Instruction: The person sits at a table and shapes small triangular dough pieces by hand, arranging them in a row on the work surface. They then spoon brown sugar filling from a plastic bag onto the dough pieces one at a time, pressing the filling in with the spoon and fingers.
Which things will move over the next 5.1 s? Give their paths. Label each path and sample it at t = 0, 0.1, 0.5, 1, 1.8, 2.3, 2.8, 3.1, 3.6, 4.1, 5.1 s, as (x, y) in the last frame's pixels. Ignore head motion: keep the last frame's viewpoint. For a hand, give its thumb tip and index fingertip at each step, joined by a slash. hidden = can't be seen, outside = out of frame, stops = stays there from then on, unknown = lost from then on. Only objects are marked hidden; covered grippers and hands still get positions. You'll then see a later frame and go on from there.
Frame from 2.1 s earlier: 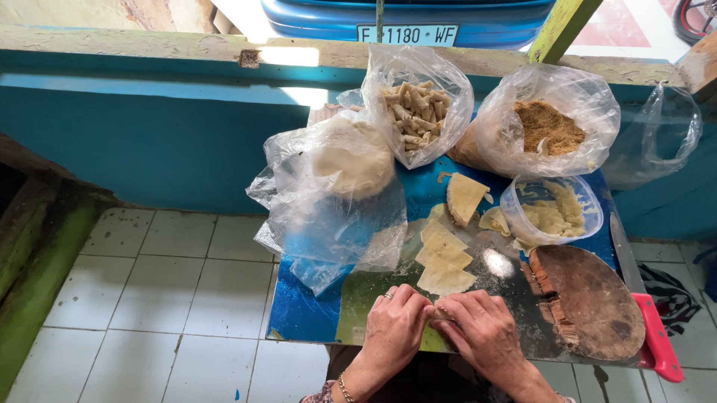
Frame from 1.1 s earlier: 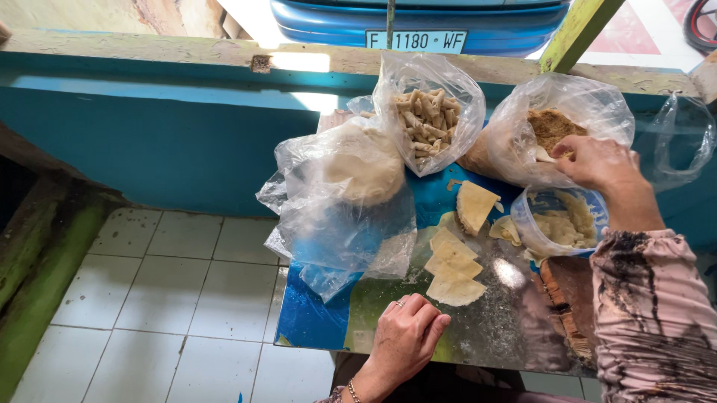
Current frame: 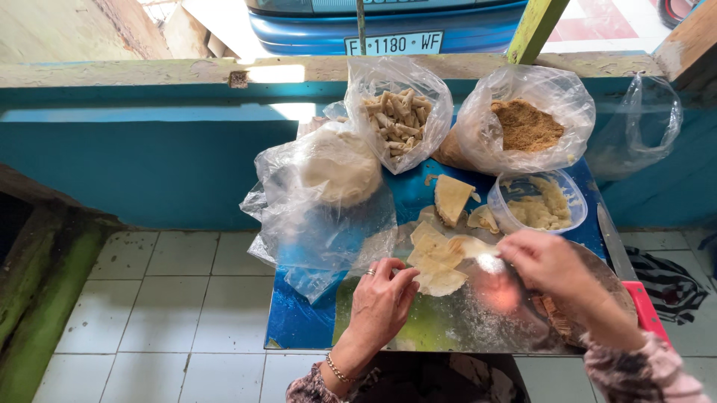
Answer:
white plastic spoon: (473, 246) (463, 259) (447, 269) (448, 276) hidden hidden hidden hidden hidden hidden hidden
pale yellow dough wrapper: (441, 281) (441, 281) (441, 281) (441, 281) (441, 281) (441, 281) (441, 285) (443, 286) (438, 285) (434, 281) (433, 295)
left hand: (416, 287)/(416, 275) (416, 286)/(417, 272) (427, 291)/(433, 275) (418, 285)/(421, 275) (415, 286)/(409, 278) (419, 286)/(415, 284) (428, 291)/(423, 278) (428, 295)/(430, 287) (423, 292)/(427, 282) (420, 285)/(427, 275) (425, 304)/(422, 302)
right hand: (505, 248)/(502, 245) (491, 261)/(491, 257) (477, 282)/(471, 265) (486, 284)/(474, 268) (507, 184)/(520, 176) (459, 281)/(465, 270) (458, 284)/(466, 268) (455, 286)/(462, 276) (444, 297)/(445, 272) (442, 286)/(436, 272) (440, 320)/(440, 304)

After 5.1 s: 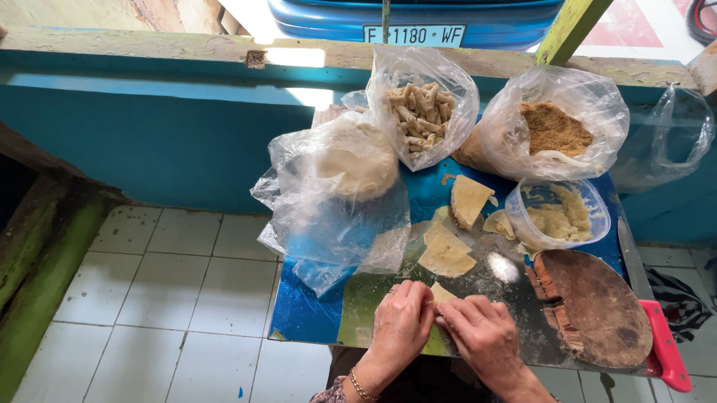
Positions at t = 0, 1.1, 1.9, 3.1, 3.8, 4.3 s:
pale yellow dough wrapper: (440, 298) (440, 306) (442, 308) (436, 86) hidden hidden
left hand: (429, 305)/(426, 303) (431, 310)/(432, 310) (433, 319)/(436, 307) (427, 282)/(420, 288) (425, 287)/(416, 290) (430, 295)/(419, 302)
right hand: (443, 321)/(444, 306) (442, 315)/(448, 310) (448, 316)/(448, 304) (452, 82)/(448, 68) (531, 139)/(535, 134) (521, 143)/(541, 147)

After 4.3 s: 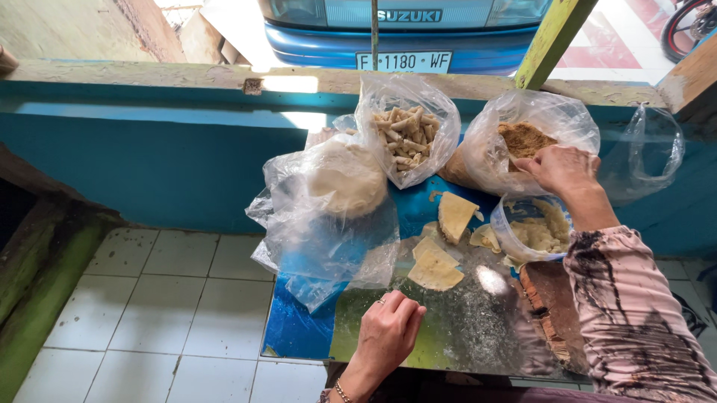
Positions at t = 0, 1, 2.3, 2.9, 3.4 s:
white plastic spoon: hidden (544, 153) (477, 246) (446, 263) (442, 263)
left hand: (423, 310)/(412, 317) (423, 334)/(405, 310) (415, 299)/(412, 269) (422, 296)/(432, 271) (420, 291)/(428, 269)
right hand: (506, 161)/(525, 164) (554, 141)/(562, 141) (498, 245)/(493, 245) (465, 271)/(462, 258) (470, 282)/(459, 256)

